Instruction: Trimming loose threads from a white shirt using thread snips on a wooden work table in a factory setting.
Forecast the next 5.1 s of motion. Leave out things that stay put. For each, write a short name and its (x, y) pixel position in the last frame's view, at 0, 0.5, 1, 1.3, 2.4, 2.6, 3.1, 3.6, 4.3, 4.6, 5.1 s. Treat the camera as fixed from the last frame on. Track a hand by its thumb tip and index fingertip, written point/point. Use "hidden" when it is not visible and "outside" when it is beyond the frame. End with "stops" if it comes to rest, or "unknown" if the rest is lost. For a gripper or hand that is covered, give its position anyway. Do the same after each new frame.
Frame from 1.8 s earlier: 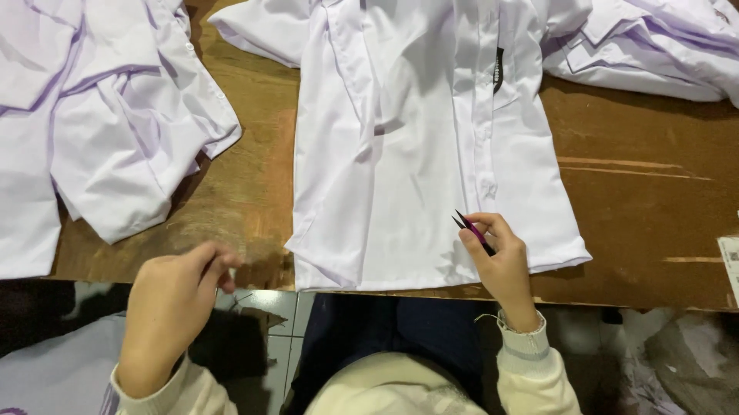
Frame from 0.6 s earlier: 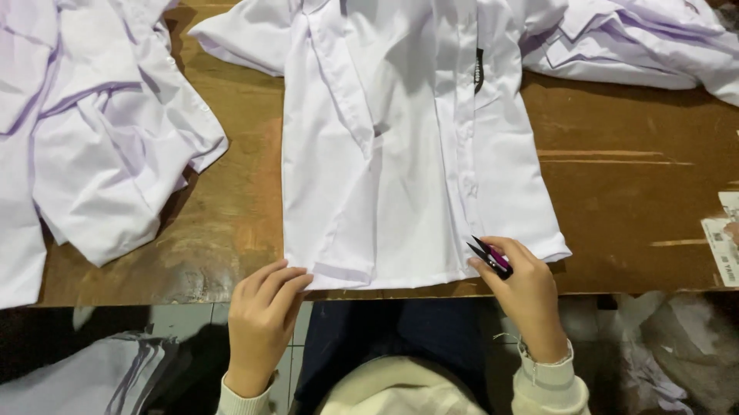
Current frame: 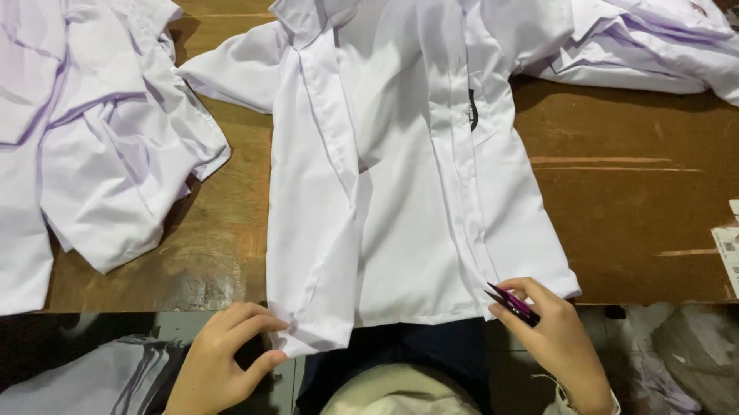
white short-sleeved shirt: (398, 159) (396, 160) (414, 168) (412, 169) (416, 168) stops
purple and black thread snips: (513, 304) (558, 252) (604, 265) (617, 268) (375, 308) (378, 329) (377, 359) (390, 350) (400, 334) (413, 337) (366, 357)
left hand: (287, 351)/(284, 331) (277, 212)/(265, 199) (303, 226)/(298, 201) (290, 204)/(284, 196) (311, 77)/(316, 52) (316, 74)/(312, 44) (318, 72)/(313, 36) (330, 90)/(325, 69) (341, 110)/(330, 85) stops
right hand: (492, 310)/(499, 296) (538, 254)/(566, 234) (588, 266)/(605, 273) (590, 260)/(612, 258) (376, 295)/(364, 286) (387, 300)/(352, 302) (374, 320)/(378, 333) (367, 361)/(363, 318) (374, 327)/(385, 325) (396, 333)/(405, 314) (382, 326)/(347, 325)

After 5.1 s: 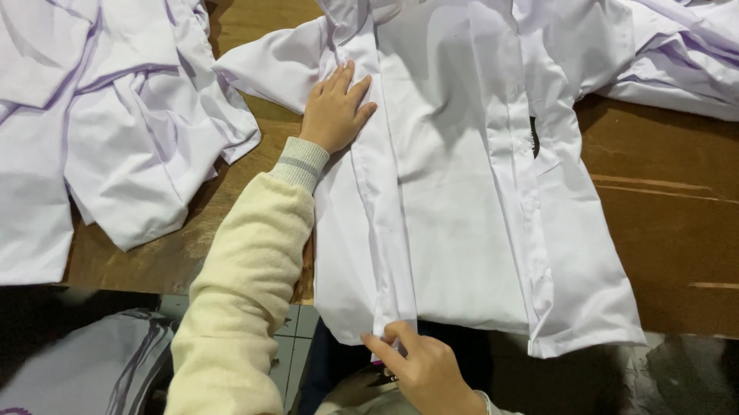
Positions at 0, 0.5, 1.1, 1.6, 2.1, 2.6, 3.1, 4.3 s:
purple and black thread snips: (386, 369) (415, 379) (427, 347) (417, 343) (411, 340) (409, 340) (413, 345) (414, 345)
left hand: (373, 105)/(368, 79) (372, 104)/(367, 80) (369, 95)/(372, 81) (390, 137)/(383, 98) (385, 130)/(379, 102) (385, 259)/(383, 176) (381, 272)/(387, 173) (357, 236)/(359, 246)
right hand: (403, 338)/(369, 334) (406, 351)/(400, 349) (406, 339)/(420, 327) (401, 338)/(416, 333) (404, 340)/(409, 329) (402, 343)/(405, 330) stops

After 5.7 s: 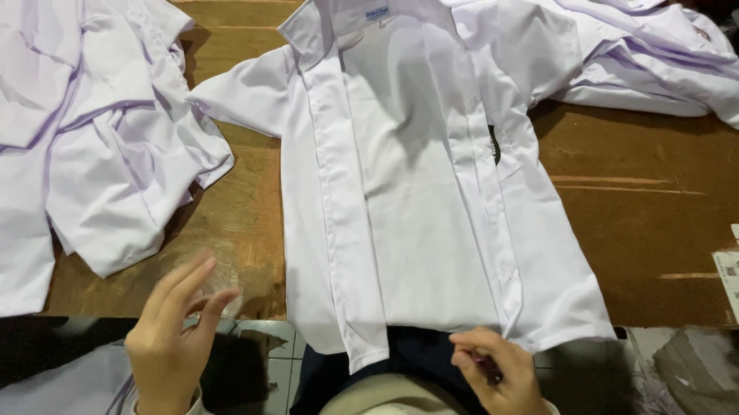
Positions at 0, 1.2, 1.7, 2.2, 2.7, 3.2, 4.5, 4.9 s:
purple and black thread snips: (487, 368) (513, 128) (518, 131) (564, 144) (581, 125) (520, 133) (508, 137) (510, 135)
left hand: (236, 291)/(213, 265) (391, 173)/(386, 144) (381, 175)/(386, 148) (386, 176)/(389, 148) (426, 126)/(427, 121) (439, 138)/(451, 89) (469, 106)/(457, 116) (462, 103)/(454, 107)
right hand: (460, 357)/(454, 340) (494, 134)/(496, 136) (498, 137)/(499, 136) (558, 153)/(573, 142) (548, 129)/(575, 123) (492, 141)/(501, 136) (486, 142)/(499, 124) (487, 140)/(499, 124)

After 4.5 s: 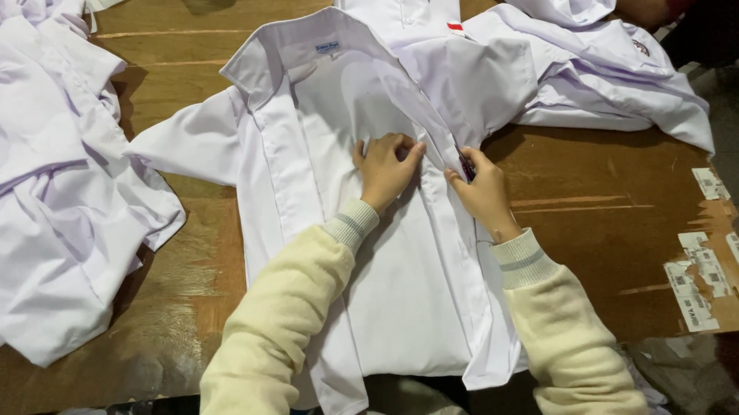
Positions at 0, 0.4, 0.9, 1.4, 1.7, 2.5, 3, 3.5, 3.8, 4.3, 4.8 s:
purple and black thread snips: (466, 167) (468, 166) (472, 163) (469, 164) (474, 167) (445, 164) (450, 161) (455, 157) (456, 156) (457, 157) (463, 153)
right hand: (445, 173)/(457, 154) (446, 172)/(456, 155) (452, 168)/(461, 154) (446, 170)/(459, 155) (445, 159)/(455, 146) (432, 163)/(434, 145) (435, 160)/(431, 143) (434, 162)/(434, 143) (437, 159)/(436, 140) (435, 161)/(436, 142) (450, 157)/(458, 133)

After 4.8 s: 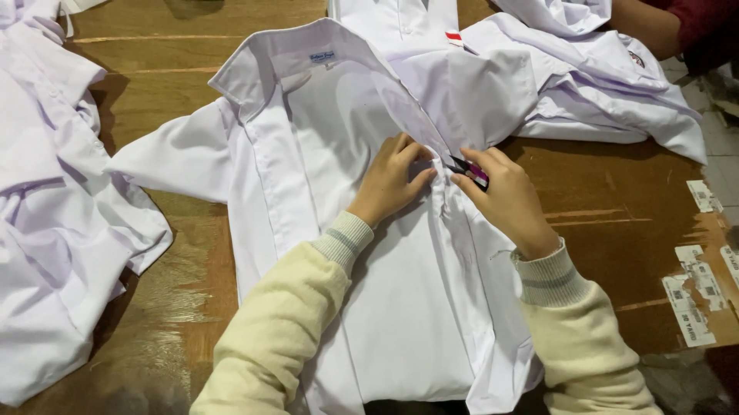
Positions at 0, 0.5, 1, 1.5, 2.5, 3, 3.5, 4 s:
purple and black thread snips: (468, 172) (450, 171) (448, 170) (449, 171) (466, 151) (462, 158) (465, 150) (467, 151)
left hand: (435, 172)/(427, 160) (433, 174)/(430, 159) (436, 175)/(432, 157) (438, 176)/(432, 158) (402, 150)/(399, 140) (399, 154)/(401, 148) (445, 159)/(426, 147) (438, 146)/(431, 148)
right hand: (454, 175)/(462, 151) (446, 178)/(450, 165) (442, 175)/(448, 164) (443, 174)/(447, 164) (435, 161)/(462, 138) (449, 160)/(452, 153) (455, 157)/(452, 152) (455, 157)/(453, 150)

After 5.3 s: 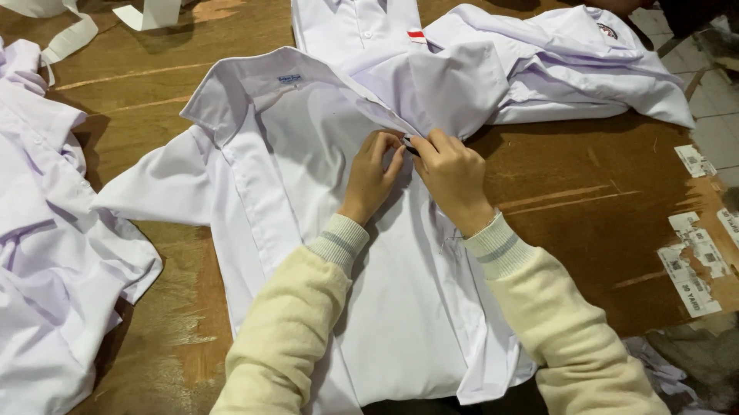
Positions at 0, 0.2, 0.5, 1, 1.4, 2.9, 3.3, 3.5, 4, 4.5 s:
purple and black thread snips: (411, 145) (409, 145) (409, 143) (410, 143) (448, 141) (463, 197) stops
left hand: (404, 146)/(397, 147) (403, 146)/(397, 147) (403, 146)/(397, 148) (404, 147)/(398, 148) (375, 176)/(366, 172) unknown
right hand: (420, 154)/(415, 144) (417, 152)/(412, 142) (416, 152)/(413, 143) (415, 152)/(416, 143) (424, 146)/(443, 129) (443, 219)/(452, 194) stops

